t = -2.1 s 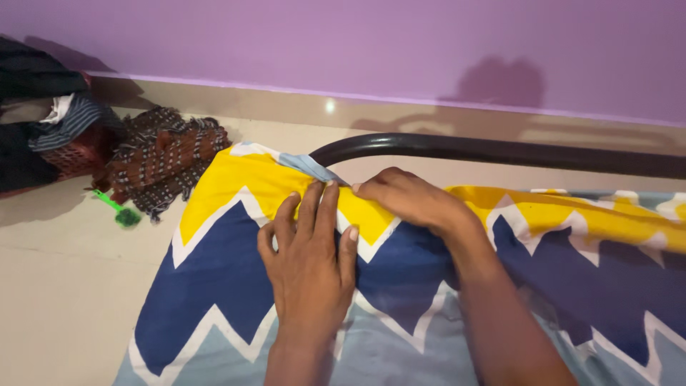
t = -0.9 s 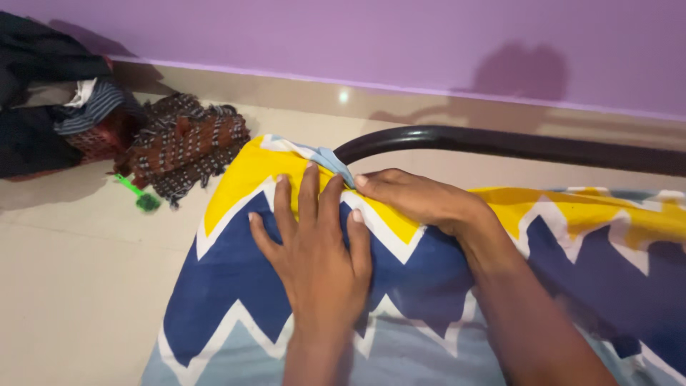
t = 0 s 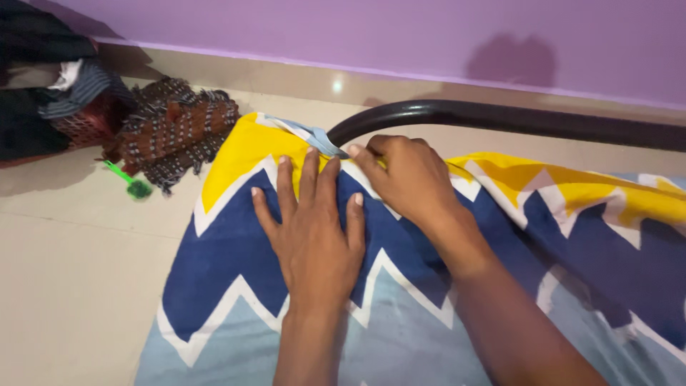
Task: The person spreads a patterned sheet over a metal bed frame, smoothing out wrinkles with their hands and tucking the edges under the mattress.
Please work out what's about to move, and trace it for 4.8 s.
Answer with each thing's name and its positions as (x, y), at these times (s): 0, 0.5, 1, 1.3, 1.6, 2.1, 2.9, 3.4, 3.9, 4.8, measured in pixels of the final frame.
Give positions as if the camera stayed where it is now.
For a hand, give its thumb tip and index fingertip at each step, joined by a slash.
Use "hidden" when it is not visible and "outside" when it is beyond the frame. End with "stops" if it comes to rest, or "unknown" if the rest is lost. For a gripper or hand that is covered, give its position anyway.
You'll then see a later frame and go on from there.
zigzag patterned bed sheet: (407, 273) (404, 274) (403, 277) (417, 274) (423, 271) (416, 258) (429, 256) (446, 256) (448, 259) (465, 253)
left hand: (356, 198)/(332, 161) (354, 198)/(333, 163) (354, 190)/(333, 153) (355, 190)/(334, 154) (349, 189)/(329, 154) (363, 198)/(354, 156) (365, 191)/(354, 151) (355, 194)/(343, 151) (388, 180)/(379, 145) (401, 188)/(394, 158)
right hand: (354, 151)/(370, 165) (354, 163)/(371, 174) (362, 154)/(370, 164) (395, 152)/(417, 165) (436, 146)/(454, 140) (530, 174)/(522, 156) (502, 158)/(504, 157) (580, 173)/(583, 166) (577, 172)/(574, 165) (609, 173)/(621, 158)

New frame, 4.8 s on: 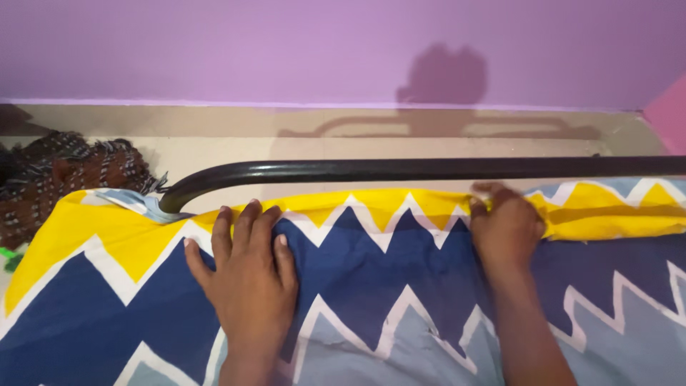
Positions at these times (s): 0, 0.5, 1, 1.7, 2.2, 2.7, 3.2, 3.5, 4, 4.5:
zigzag patterned bed sheet: (354, 287) (348, 293) (350, 291) (348, 306) (346, 304) (344, 302) (340, 301) (340, 303) (338, 304) (333, 334)
left hand: (279, 238)/(273, 211) (282, 240)/(274, 213) (296, 239)/(283, 211) (310, 241)/(296, 212) (305, 242)/(296, 213) (305, 242)/(298, 217) (303, 243)/(293, 217) (301, 240)/(293, 215) (300, 240)/(292, 219) (273, 247)/(274, 215)
right hand: (471, 199)/(479, 185) (458, 231)/(464, 224) (467, 209)/(470, 203) (342, 211)/(360, 217) (343, 213)/(362, 218) (335, 208)/(350, 254) (317, 218)/(342, 227) (315, 213)/(335, 225) (305, 217)/(310, 226) (290, 237)/(303, 215)

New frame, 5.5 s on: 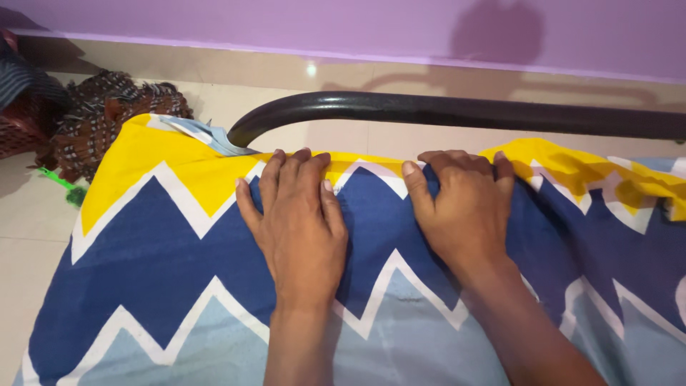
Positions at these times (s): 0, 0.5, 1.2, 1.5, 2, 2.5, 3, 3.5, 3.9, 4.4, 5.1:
zigzag patterned bed sheet: (377, 268) (375, 259) (424, 257) (434, 259) (455, 277) (449, 278) (441, 286) (451, 277) (450, 274) (447, 271) (416, 231)
left hand: (326, 188)/(325, 163) (331, 188)/(324, 162) (402, 209)/(391, 165) (412, 211)/(396, 164) (430, 186)/(396, 167) (430, 188)/(407, 162) (431, 187)/(406, 165) (431, 190)/(406, 165) (429, 192)/(407, 164) (428, 187)/(407, 161) (406, 126)/(389, 113)
right hand: (408, 169)/(422, 160) (383, 184)/(397, 153) (423, 175)/(426, 160) (450, 163)/(446, 165) (446, 162)/(444, 166) (442, 168)/(438, 169) (440, 173)/(436, 174) (439, 170)/(438, 172) (440, 168)/(439, 170) (437, 167)/(437, 167) (421, 120)/(422, 125)

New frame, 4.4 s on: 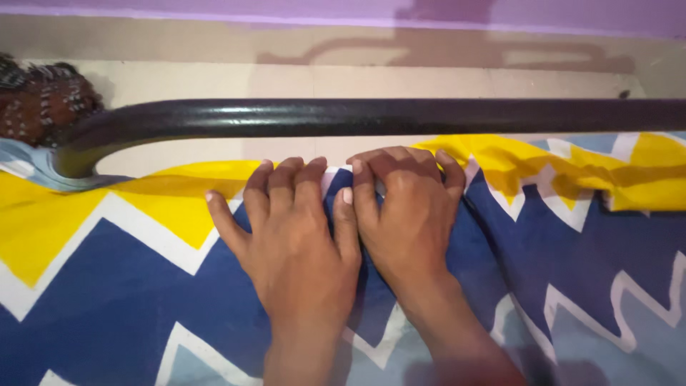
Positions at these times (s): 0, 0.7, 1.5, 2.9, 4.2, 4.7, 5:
zigzag patterned bed sheet: (370, 292) (337, 244) (363, 207) (365, 207) (373, 213) (367, 214) (366, 214)
left hand: (343, 195)/(317, 163) (309, 120)/(293, 104) (293, 120)/(286, 112) (289, 119)/(280, 114) (290, 116)/(282, 113) (287, 119)/(275, 114) (283, 118)/(273, 113)
right hand: (356, 167)/(358, 166) (334, 109)/(341, 113) (312, 108)/(347, 120) (346, 129)/(361, 119) (344, 128)/(371, 169) (363, 114)/(396, 151) (365, 119)/(389, 155)

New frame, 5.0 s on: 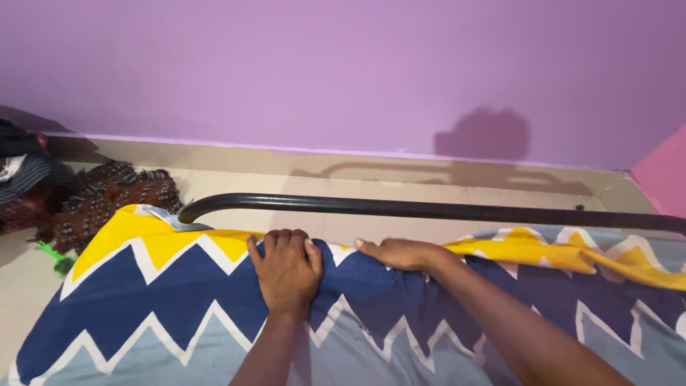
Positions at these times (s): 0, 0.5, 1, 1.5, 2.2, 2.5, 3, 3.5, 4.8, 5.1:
zigzag patterned bed sheet: (356, 306) (356, 305) (366, 307) (393, 307) (364, 314) (351, 325) (355, 323) (365, 325) (374, 356) (369, 351)
left hand: (307, 244)/(301, 239) (306, 241)/(300, 238) (320, 243)/(322, 231) (385, 254)/(380, 238) (353, 262)/(337, 235) (348, 265)/(336, 234) (346, 263)/(337, 234) (348, 263)/(340, 233) (374, 255)/(351, 237) (369, 252)/(348, 233)
right hand: (355, 243)/(375, 264) (423, 235)/(418, 247) (413, 234)/(410, 244) (437, 252)/(428, 244) (429, 242)/(428, 224) (358, 282)/(353, 249) (390, 251)/(392, 226) (393, 254)/(404, 227) (379, 257)/(388, 234) (404, 269)/(409, 238)

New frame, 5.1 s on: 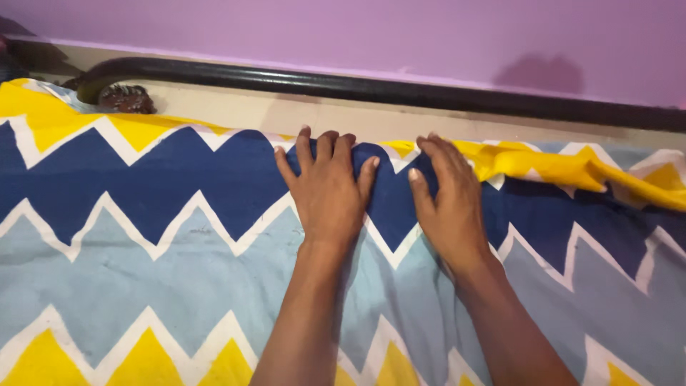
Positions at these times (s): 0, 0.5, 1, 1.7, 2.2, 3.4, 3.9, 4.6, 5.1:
zigzag patterned bed sheet: (367, 263) (365, 248) (353, 264) (363, 262) (370, 263) (385, 264) (420, 272) (423, 261) (425, 261)
left hand: (372, 162)/(349, 140) (363, 160)/(352, 140) (363, 162)/(354, 144) (365, 170)/(352, 145) (365, 170)/(352, 146) (369, 173)/(354, 145) (415, 184)/(372, 148) (418, 185)/(387, 145) (419, 188)/(388, 151)
right hand: (410, 181)/(418, 147) (432, 170)/(450, 148) (354, 217)/(368, 169) (382, 210)/(393, 156) (374, 210)/(385, 157) (417, 183)/(438, 147) (427, 179)/(429, 153) (442, 183)/(460, 150) (492, 170)/(505, 144)

